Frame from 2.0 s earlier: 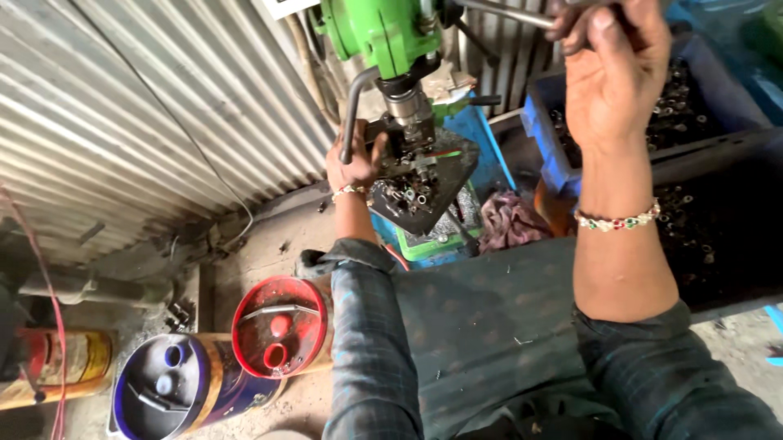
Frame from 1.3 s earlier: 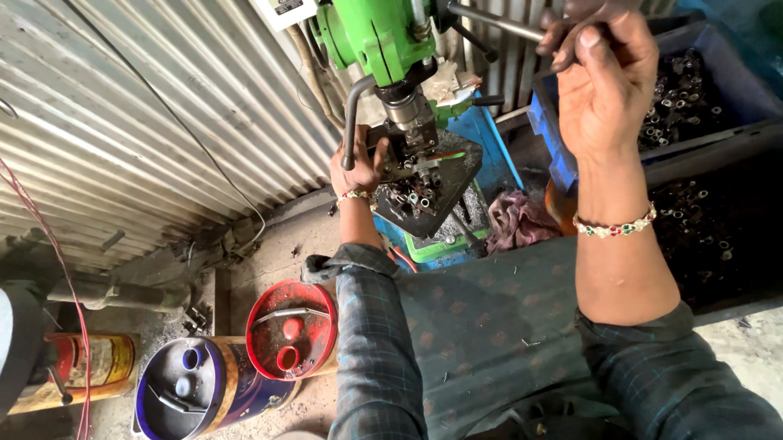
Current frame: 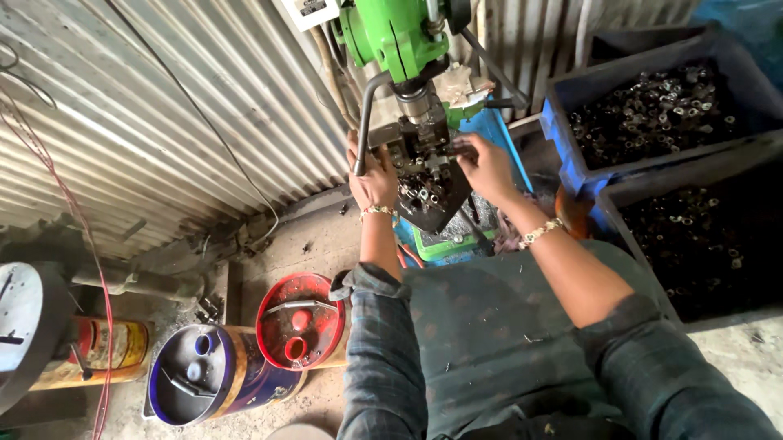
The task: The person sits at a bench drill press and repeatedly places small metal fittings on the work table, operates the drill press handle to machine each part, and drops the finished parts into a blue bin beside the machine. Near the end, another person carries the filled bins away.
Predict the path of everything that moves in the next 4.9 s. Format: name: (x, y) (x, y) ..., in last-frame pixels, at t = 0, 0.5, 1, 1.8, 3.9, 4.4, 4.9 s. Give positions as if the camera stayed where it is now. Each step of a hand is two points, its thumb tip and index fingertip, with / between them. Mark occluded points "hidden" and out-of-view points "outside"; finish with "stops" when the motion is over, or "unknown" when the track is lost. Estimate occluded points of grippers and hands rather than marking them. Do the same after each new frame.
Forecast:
drill press feed handle: (493, 67) (493, 67) (493, 67) (493, 67) hidden (533, 39) (537, 41)
small metal fitting: hidden hidden hidden (459, 171) (432, 167) stops
left hand: (379, 141)/(348, 126) (378, 173)/(353, 177) (394, 156)/(365, 166) (395, 154)/(371, 168) (399, 153)/(379, 128) stops
right hand: (454, 155)/(453, 136) (438, 171)/(438, 160) (462, 192)/(445, 178) (453, 170)/(459, 153) (594, 16)/(596, 47) (592, 26)/(576, 36) (590, 30)/(572, 48)

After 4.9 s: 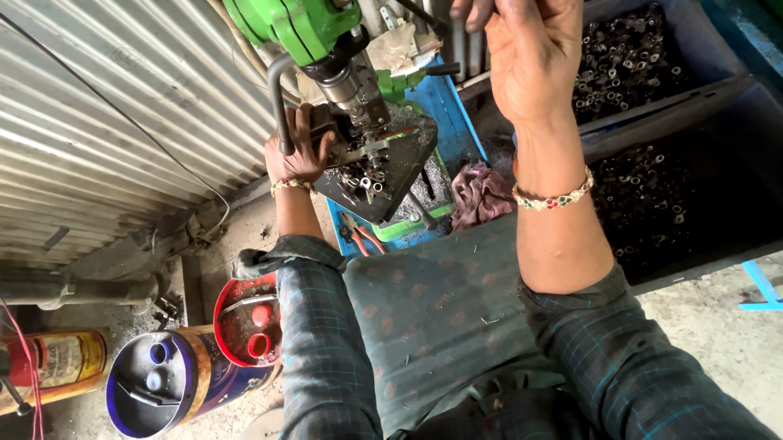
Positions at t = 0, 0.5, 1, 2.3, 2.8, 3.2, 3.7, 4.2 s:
drill press feed handle: (455, 4) outside outside (430, 36) stops
small metal fitting: (371, 147) (371, 147) (371, 147) (385, 137) (424, 167) (473, 117) hidden hidden
left hand: (333, 132)/(307, 107) (334, 131)/(307, 106) (335, 129)/(309, 105) (332, 135)/(301, 147) (330, 132)/(303, 147) (333, 132)/(310, 149) (328, 134)/(300, 149) (330, 133)/(303, 149)
right hand: outside/(492, 12) outside/(495, 4) outside/(497, 0) (373, 140)/(377, 126) (420, 180)/(420, 167) (467, 119)/(468, 103) (386, 159)/(372, 137) (393, 128)/(392, 121)

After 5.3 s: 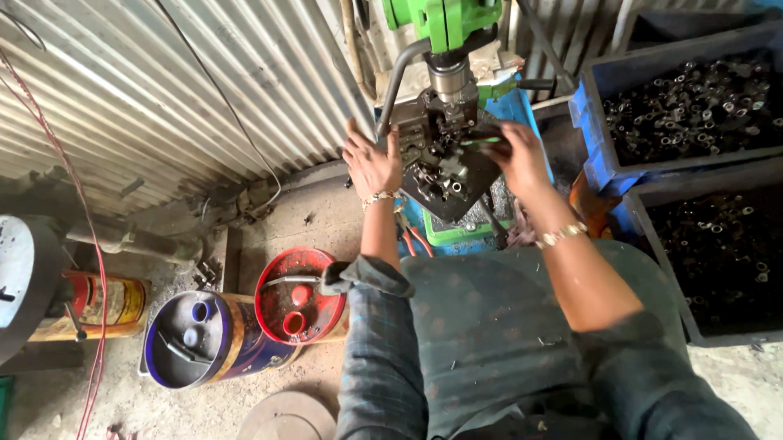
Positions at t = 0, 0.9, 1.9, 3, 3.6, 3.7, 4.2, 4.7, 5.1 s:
drill press feed handle: (546, 43) hidden outside outside (581, 20) (552, 36) stops
small metal fitting: (480, 141) (455, 145) (455, 145) (455, 145) (455, 145) (455, 145) (465, 127) (518, 131) hidden
left hand: (403, 123)/(356, 113) (418, 121)/(388, 98) (413, 119)/(386, 91) (416, 118)/(389, 94) (416, 115)/(389, 91) (409, 109)/(376, 88) (396, 121)/(352, 125) (409, 128)/(369, 128) (409, 126)/(384, 148)
right hand: (506, 113)/(502, 111) outside (681, 3)/(653, 18) (688, 23)/(654, 40) (670, 62)/(643, 77) (626, 76)/(628, 44) (453, 123)/(460, 106) (518, 127)/(521, 113) (462, 134)/(466, 117)

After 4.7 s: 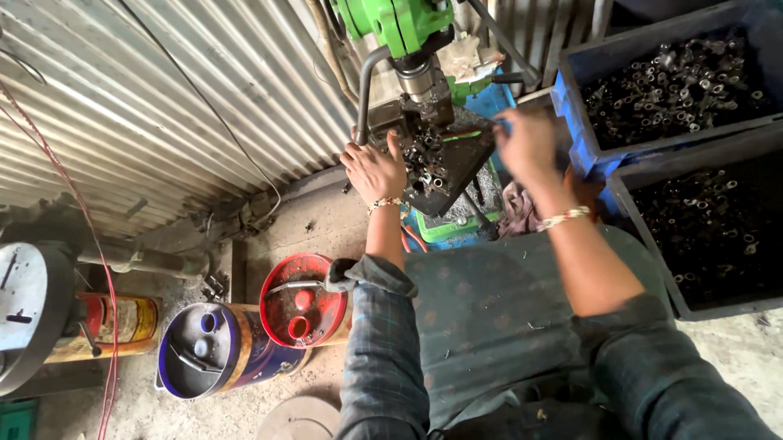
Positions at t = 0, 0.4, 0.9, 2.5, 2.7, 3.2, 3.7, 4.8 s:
drill press feed handle: (505, 42) (505, 42) (505, 42) hidden hidden hidden hidden outside
small metal fitting: hidden hidden (454, 131) (436, 142) stops
left hand: (391, 130)/(354, 133) (391, 128)/(370, 151) (391, 126)/(370, 149) (403, 125)/(380, 105) (402, 125)/(378, 103) stops
right hand: (495, 120)/(496, 107) (442, 131)/(445, 116) (438, 130)/(439, 116) unknown

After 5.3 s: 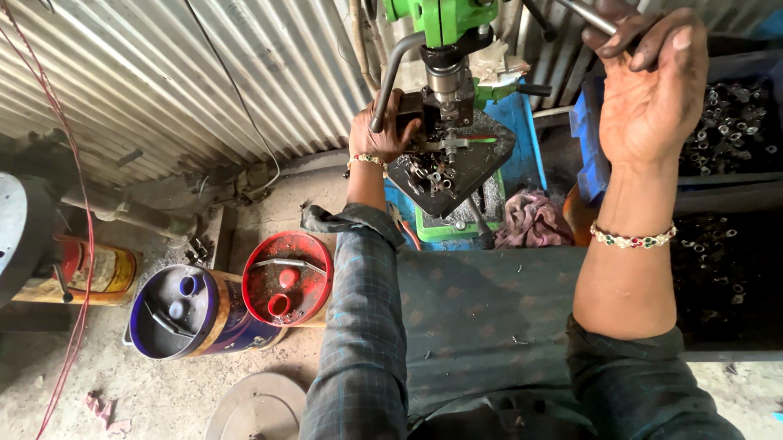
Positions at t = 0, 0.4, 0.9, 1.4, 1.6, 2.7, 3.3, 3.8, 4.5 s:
drill press feed handle: (590, 16) (593, 24) (541, 51) (541, 51) (541, 51) (541, 51) (541, 51) (541, 51) hidden
small metal fitting: (450, 143) (450, 143) (462, 128) hidden hidden hidden hidden hidden hidden
left hand: (423, 117)/(400, 89) (414, 109)/(383, 73) (406, 131)/(355, 116) (408, 133)/(365, 117) (408, 131)/(366, 121) (411, 127)/(367, 109) (426, 115)/(398, 89) (426, 113)/(402, 80) (422, 115)/(399, 80)
right hand: (686, 36)/(645, 65) (647, 90)/(626, 79) (445, 118)/(455, 97) (546, 121)/(582, 93) (510, 132)/(569, 98) (443, 113)/(444, 106) (627, 92)/(643, 86) (639, 50)/(642, 34) unknown

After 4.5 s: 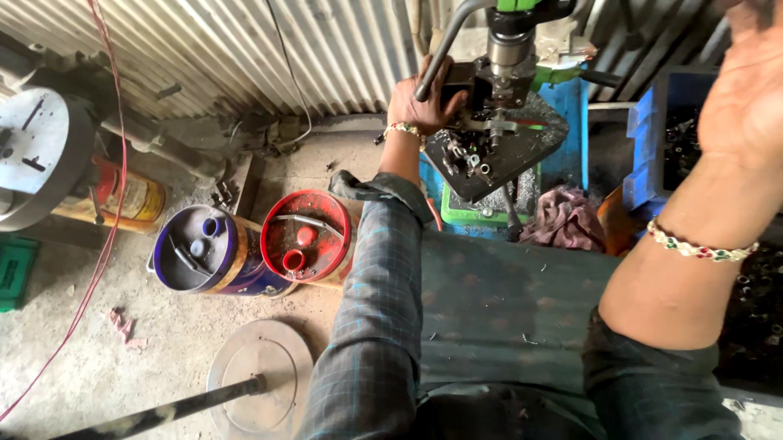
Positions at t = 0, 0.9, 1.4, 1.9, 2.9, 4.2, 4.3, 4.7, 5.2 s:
drill press feed handle: hidden outside outside outside (621, 21) hidden hidden hidden hidden
small metal fitting: (497, 125) (497, 125) (497, 125) (497, 125) (519, 114) hidden hidden hidden hidden
left hand: (470, 89)/(451, 47) (465, 90)/(449, 49) (467, 88)/(450, 49) (469, 89)/(449, 48) (442, 101)/(404, 95) (447, 111)/(405, 105) (447, 110)/(403, 103) (446, 111)/(410, 105) (443, 121)/(415, 115)

